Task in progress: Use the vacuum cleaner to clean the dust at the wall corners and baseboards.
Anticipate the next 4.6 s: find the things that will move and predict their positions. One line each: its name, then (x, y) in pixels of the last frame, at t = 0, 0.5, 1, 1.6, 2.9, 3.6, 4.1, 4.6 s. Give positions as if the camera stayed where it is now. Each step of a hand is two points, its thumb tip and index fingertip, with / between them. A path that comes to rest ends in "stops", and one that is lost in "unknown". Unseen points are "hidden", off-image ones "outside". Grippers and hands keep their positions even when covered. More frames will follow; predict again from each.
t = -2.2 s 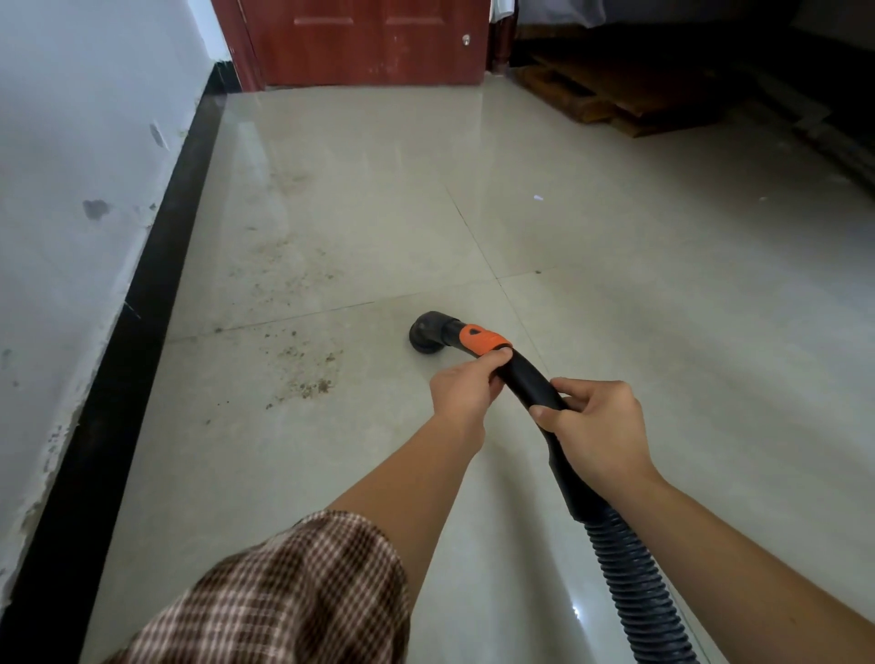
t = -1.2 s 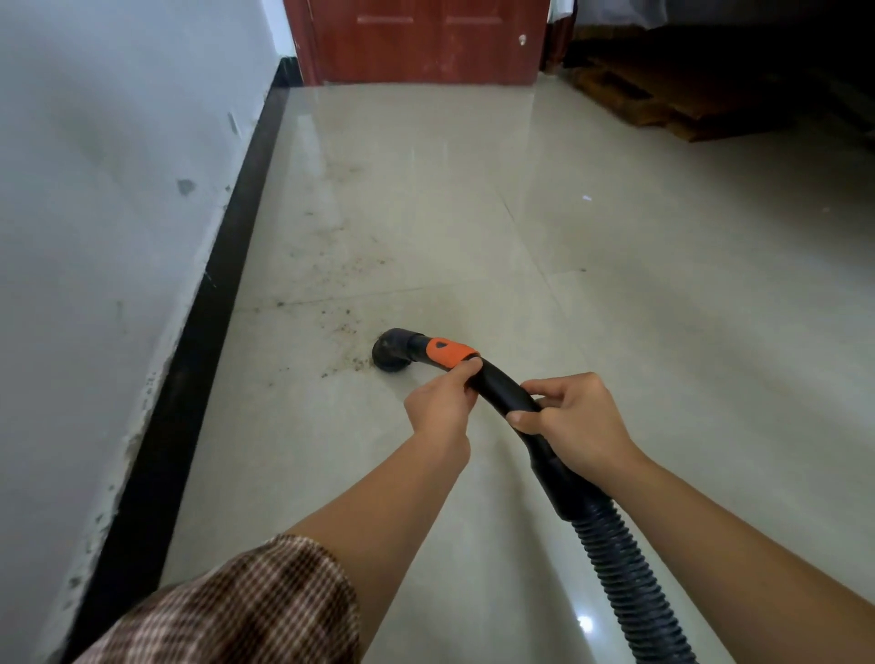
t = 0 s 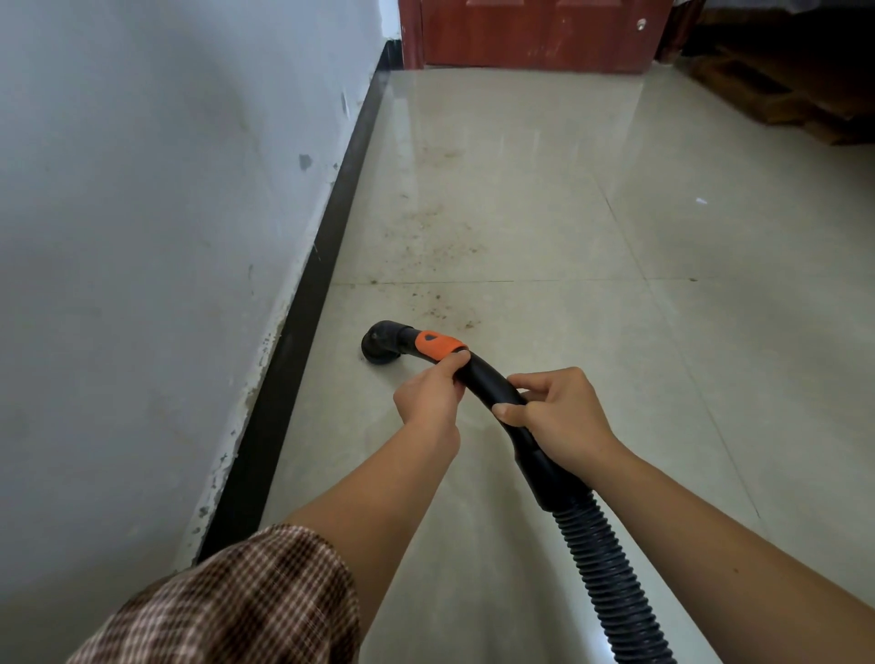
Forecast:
black vacuum hose wand with orange collar and brush nozzle: (479, 375) (439, 372) (436, 367) (530, 362) (549, 335) (504, 340) (573, 374) (700, 401)
left hand: (472, 355)/(460, 365) (433, 353)/(420, 363) (427, 351)/(418, 358) (520, 345)/(510, 350) (541, 318)/(532, 325) (496, 321)/(484, 331) (566, 354)/(551, 356) (671, 367)/(673, 373)
right hand: (495, 410)/(490, 384) (455, 403)/(444, 386) (451, 399)/(449, 388) (547, 398)/(544, 393) (562, 364)/(566, 346) (518, 369)/(522, 346) (596, 413)/(597, 389) (751, 467)/(735, 439)

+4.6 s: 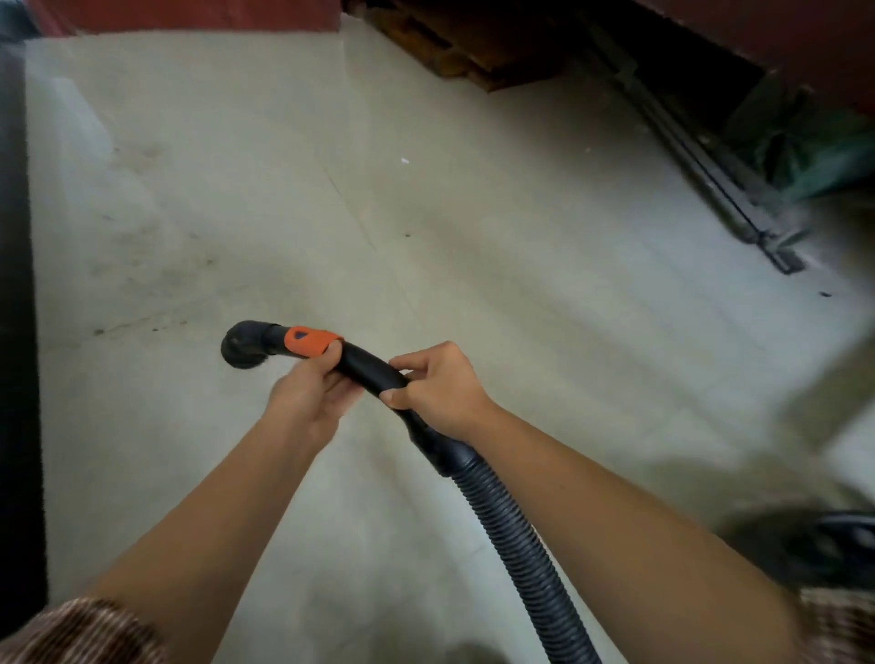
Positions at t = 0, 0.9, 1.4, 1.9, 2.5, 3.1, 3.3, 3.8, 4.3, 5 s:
black vacuum hose wand with orange collar and brush nozzle: (361, 364) hidden hidden hidden hidden hidden hidden outside (147, 127) (227, 245)
gray vacuum canister with orange knobs: (820, 555) (820, 555) outside outside outside outside outside outside outside hidden

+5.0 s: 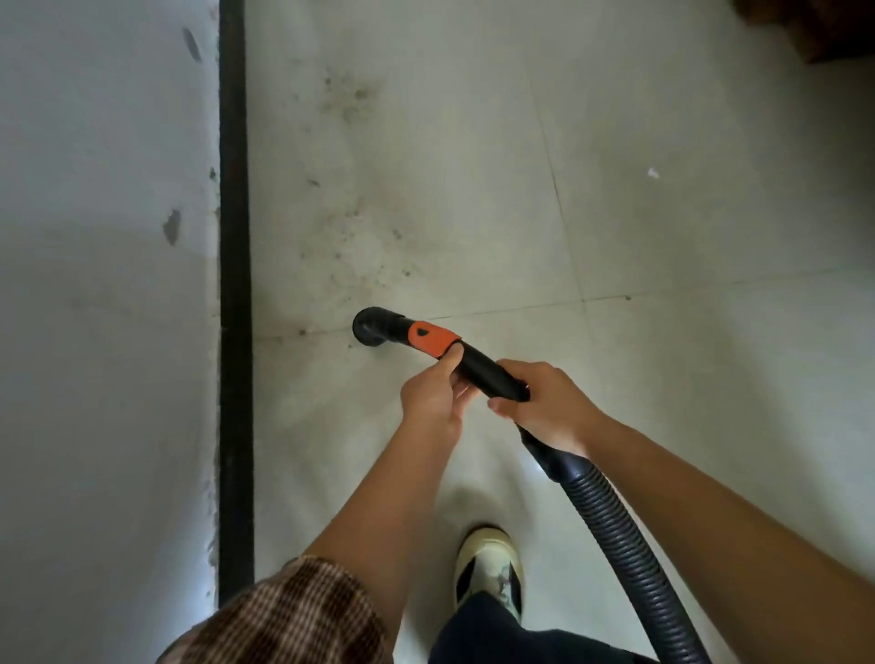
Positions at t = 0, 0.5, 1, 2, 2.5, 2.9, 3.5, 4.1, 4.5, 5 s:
black vacuum hose wand with orange collar and brush nozzle: (473, 363) (468, 369) (500, 382) (437, 382) (418, 384) (384, 373) (346, 373) (358, 380) (348, 364) (387, 363)
left hand: (468, 353)/(469, 359) (460, 357)/(464, 358) (491, 370)/(493, 371) (426, 367)/(427, 364) (409, 371)/(410, 368) (373, 364)/(379, 360) (336, 366)/(342, 360) (347, 368)/(352, 366) (335, 349)/(345, 347) (375, 348)/(384, 345)
right hand: (493, 400)/(490, 394) (486, 399)/(483, 396) (515, 416)/(512, 411) (446, 408)/(448, 401) (431, 412)/(435, 408) (400, 400)/(404, 397) (366, 398)/(369, 395) (374, 407)/(377, 402) (363, 389)/(352, 380) (404, 390)/(393, 380)

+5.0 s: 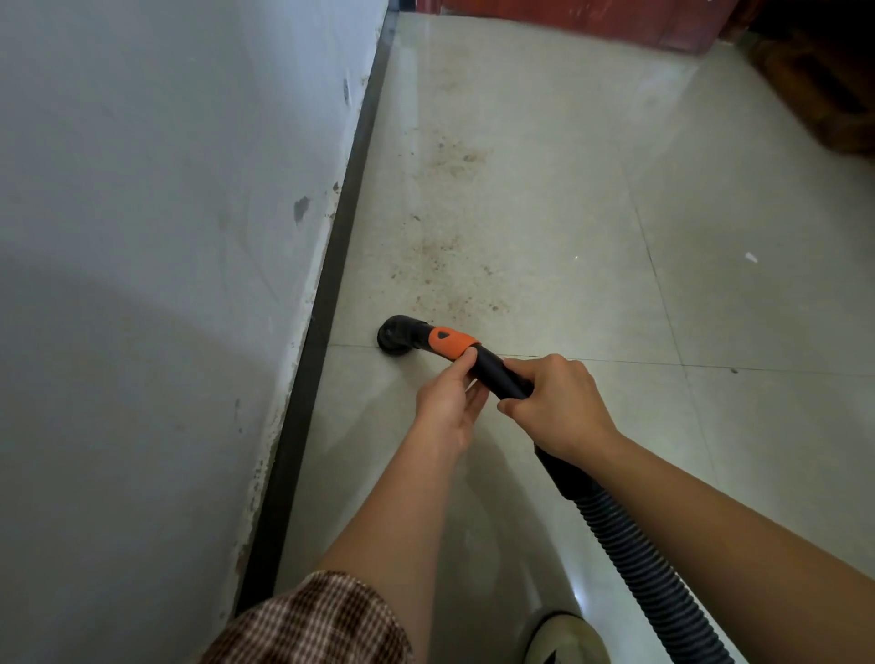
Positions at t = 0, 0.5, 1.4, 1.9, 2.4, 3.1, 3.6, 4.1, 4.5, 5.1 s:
black vacuum hose wand with orange collar and brush nozzle: (489, 368) (532, 375) (502, 405) (534, 376) (623, 335) (631, 299) (668, 322) (665, 328) (627, 304) (609, 301)
left hand: (477, 351)/(482, 354) (521, 360)/(525, 362) (488, 386)/(481, 394) (520, 357)/(518, 362) (608, 322)/(607, 332) (619, 289)/(620, 296) (655, 312)/(654, 315) (656, 315)/(655, 319) (617, 291)/(616, 298) (600, 288)/(599, 294)
right hand: (508, 399)/(496, 386) (548, 409)/(537, 393) (527, 440)/(506, 415) (555, 410)/(549, 400) (645, 366)/(636, 352) (653, 329)/(643, 311) (691, 354)/(673, 313) (684, 360)/(669, 317) (643, 332)/(630, 291) (629, 328)/(612, 293)

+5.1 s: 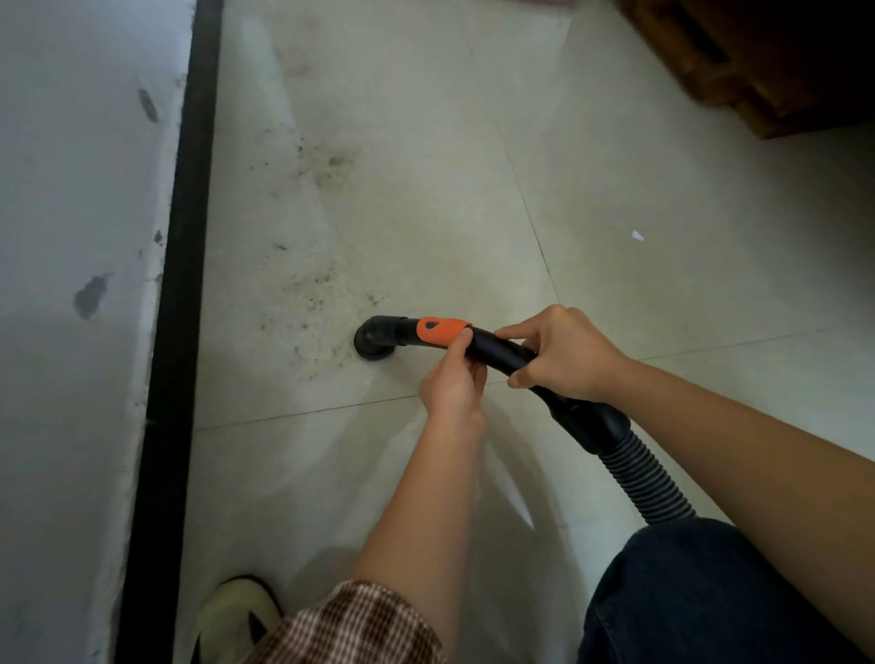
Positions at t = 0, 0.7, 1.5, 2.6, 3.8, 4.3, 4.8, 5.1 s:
black vacuum hose wand with orange collar and brush nozzle: (487, 348) (442, 352) (366, 363) (331, 352) (437, 337) (376, 353) (310, 381) (312, 371)
left hand: (475, 334)/(477, 338) (430, 339)/(432, 347) (352, 350)/(357, 361) (320, 340)/(323, 346) (425, 325)/(428, 331) (364, 342)/(365, 349) (300, 370)/(303, 379) (300, 358)/(303, 364)
right hand: (509, 381)/(488, 339) (467, 384)/(443, 337) (395, 394)/(364, 352) (359, 378)/(338, 361) (461, 366)/(432, 341) (405, 381)/(372, 360) (343, 404)/(319, 393) (347, 390)/(328, 386)

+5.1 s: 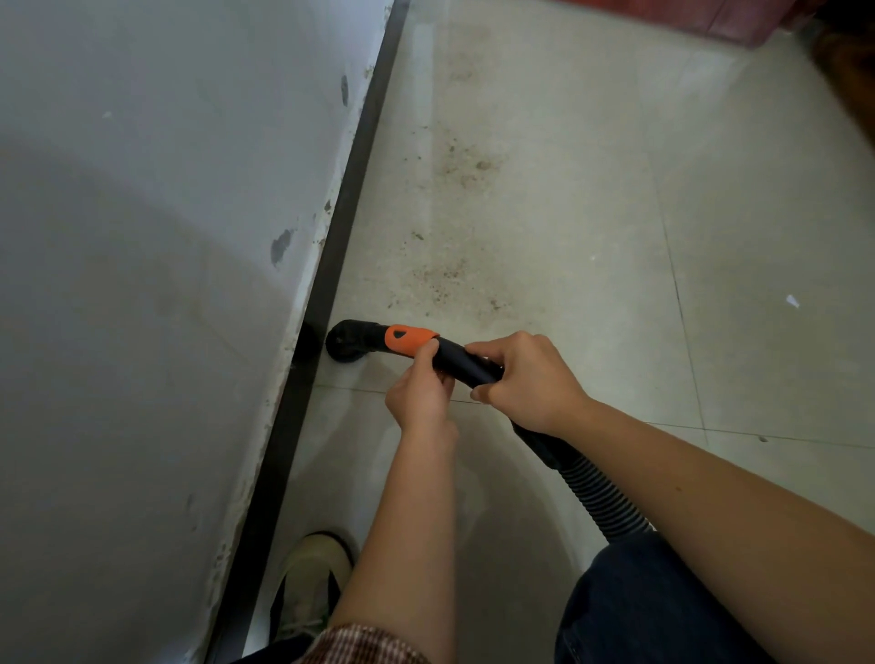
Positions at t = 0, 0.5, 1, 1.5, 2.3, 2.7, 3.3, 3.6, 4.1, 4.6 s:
black vacuum hose wand with orange collar and brush nozzle: (453, 359) (510, 342) (582, 348) (648, 354) (680, 355) (634, 331) (570, 310) (534, 306) (481, 309) (447, 297)
left hand: (442, 344)/(444, 350) (501, 329)/(502, 335) (573, 334)/(574, 340) (640, 339)/(639, 347) (672, 336)/(666, 348) (627, 313)/(620, 325) (561, 295)/(557, 305) (524, 291)/(520, 302) (472, 295)/(471, 305) (436, 281)/(433, 292)
right hand: (485, 386)/(467, 377) (538, 376)/(522, 362) (611, 383)/(598, 366) (674, 391)/(660, 368) (700, 393)/(689, 376) (654, 365)/(641, 345) (587, 339)/(574, 312) (549, 334)/(538, 302) (498, 337)/(482, 316) (470, 321)/(460, 317)

